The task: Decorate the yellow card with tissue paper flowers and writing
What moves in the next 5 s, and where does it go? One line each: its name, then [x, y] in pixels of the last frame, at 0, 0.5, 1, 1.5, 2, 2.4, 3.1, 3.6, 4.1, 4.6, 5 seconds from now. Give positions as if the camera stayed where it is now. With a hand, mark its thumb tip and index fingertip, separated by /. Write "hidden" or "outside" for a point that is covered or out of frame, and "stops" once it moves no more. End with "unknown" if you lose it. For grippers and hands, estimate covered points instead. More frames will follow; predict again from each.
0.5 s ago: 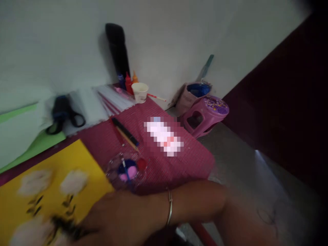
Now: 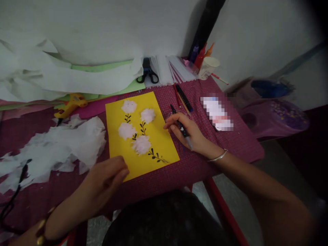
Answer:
black brush pen with grey end: [181, 128] [179, 142] [233, 152] [198, 131] [192, 142] [181, 137] [193, 135] [195, 137] [191, 129] [190, 131] [213, 136]
clear plastic paint palette: [190, 122] [190, 122] [200, 124] [186, 106] [177, 101] stops
thin blue paintbrush: [186, 125] [186, 125] [186, 125] [186, 125] [186, 125] [176, 116] [176, 114] [178, 113] [178, 113] [176, 120] [198, 121]
left hand: [127, 167]/[123, 179] [140, 180]/[150, 177] [132, 179]/[149, 178] [130, 180]/[148, 178] [152, 180]/[162, 177] [168, 179]/[175, 174] [165, 180]/[174, 175] [165, 180]/[174, 176] [166, 181]/[174, 176] stops
right hand: [173, 126]/[169, 124] [171, 142]/[166, 133] [218, 143]/[212, 136] [192, 128]/[185, 124] [184, 139]/[175, 131] [177, 133]/[168, 127] [187, 131]/[181, 128] [191, 133]/[184, 129] [185, 124]/[184, 122] [190, 128]/[185, 125] [209, 134]/[207, 130]

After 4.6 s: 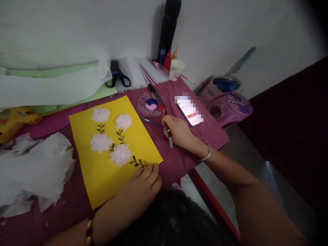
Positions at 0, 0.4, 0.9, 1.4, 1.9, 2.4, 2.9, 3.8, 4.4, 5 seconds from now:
black brush pen with grey end: [169, 131] [189, 132] [188, 130] [188, 130] [188, 124] [176, 119] [173, 117] [170, 155] [166, 138] [166, 132]
thin blue paintbrush: [154, 122] [174, 121] [172, 118] [170, 122] [172, 118] [163, 115] [157, 111] [150, 121] stops
thick black marker: [155, 94] [155, 94] [155, 94] [157, 98] [163, 91] stops
left hand: [154, 186]/[160, 178] [154, 187]/[160, 180] [147, 83]/[145, 85] [152, 92]/[155, 92] [158, 91]/[154, 93] [152, 98]/[150, 102] [155, 83]/[148, 91] [147, 219]/[146, 192] [163, 185]/[161, 169] [159, 180]/[155, 162]
right hand: [168, 128]/[163, 126] [185, 131]/[182, 128] [184, 129]/[184, 126] [184, 130]/[183, 126] [185, 126]/[182, 121] [175, 120]/[172, 116] [170, 117]/[165, 111] [156, 154]/[153, 153] [151, 141]/[150, 140] [152, 136]/[153, 136]

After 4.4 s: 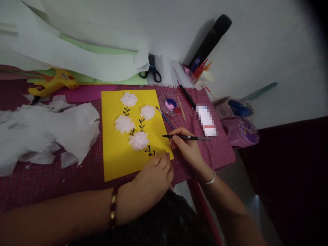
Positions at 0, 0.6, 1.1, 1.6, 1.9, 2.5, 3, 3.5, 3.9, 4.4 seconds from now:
black brush pen with grey end: [187, 137] [187, 132] [181, 137] [180, 136] [180, 136] stops
left hand: [170, 180]/[171, 165] [167, 174]/[167, 157] [167, 174]/[166, 157] [165, 173]/[167, 157] [164, 173]/[167, 157] stops

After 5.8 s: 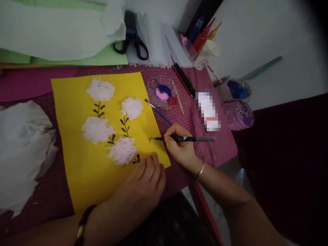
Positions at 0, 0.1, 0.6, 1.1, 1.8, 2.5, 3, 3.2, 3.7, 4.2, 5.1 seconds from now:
black brush pen with grey end: [183, 139] [183, 139] [183, 139] [183, 139] [183, 140] [186, 146] [183, 148] [183, 149] [184, 148] [186, 147] [187, 147]
left hand: [158, 184]/[162, 166] [158, 184]/[162, 166] [158, 183]/[162, 166] [158, 184]/[162, 166] [158, 184]/[162, 166] [155, 192]/[162, 171] stops
right hand: [166, 137]/[167, 142] [165, 138]/[167, 142] [165, 138]/[167, 142] [166, 139]/[167, 142] [165, 140]/[167, 144] [169, 146]/[167, 147] [166, 147]/[165, 150] [166, 148]/[166, 150] [167, 148]/[168, 152] [167, 145]/[168, 149] [169, 147]/[170, 151]

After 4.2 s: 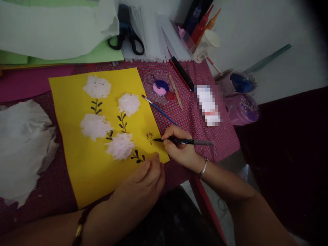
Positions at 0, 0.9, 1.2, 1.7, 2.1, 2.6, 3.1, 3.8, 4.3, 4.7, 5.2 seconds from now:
black brush pen with grey end: [183, 141] [184, 141] [184, 142] [190, 137] [187, 150] [186, 152] [188, 151] [188, 151] [188, 151] [189, 150] [192, 150]
left hand: [154, 187]/[161, 167] [154, 186]/[162, 167] [155, 186]/[162, 167] [154, 189]/[162, 168] [160, 195]/[165, 174] [159, 194]/[165, 173] [159, 194]/[165, 173] [159, 194]/[165, 173] [159, 194]/[165, 174] stops
right hand: [165, 140]/[165, 143] [166, 142]/[167, 145] [166, 141]/[167, 145] [171, 137]/[171, 140] [169, 150]/[168, 150] [166, 151]/[167, 153] [168, 148]/[169, 151] [169, 149]/[169, 153] [169, 150]/[169, 155] [169, 150]/[170, 154] [173, 148]/[174, 152]

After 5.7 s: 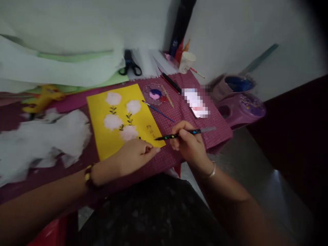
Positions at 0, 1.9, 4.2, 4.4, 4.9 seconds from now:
black brush pen with grey end: [186, 134] [166, 77] [172, 85] stops
clear plastic paint palette: [155, 94] [155, 94] [150, 86] [156, 86] [156, 86]
wooden stick: [168, 96] [168, 96] [174, 87] [183, 96] [169, 100]
left hand: [160, 150]/[146, 163] [109, 160]/[115, 156] [144, 92]/[142, 96] [146, 90]/[144, 95] [131, 92]/[128, 95]
right hand: [177, 130]/[172, 134] [175, 88]/[168, 87] [179, 97]/[178, 100] [187, 105]/[186, 107] [177, 107]/[176, 108]

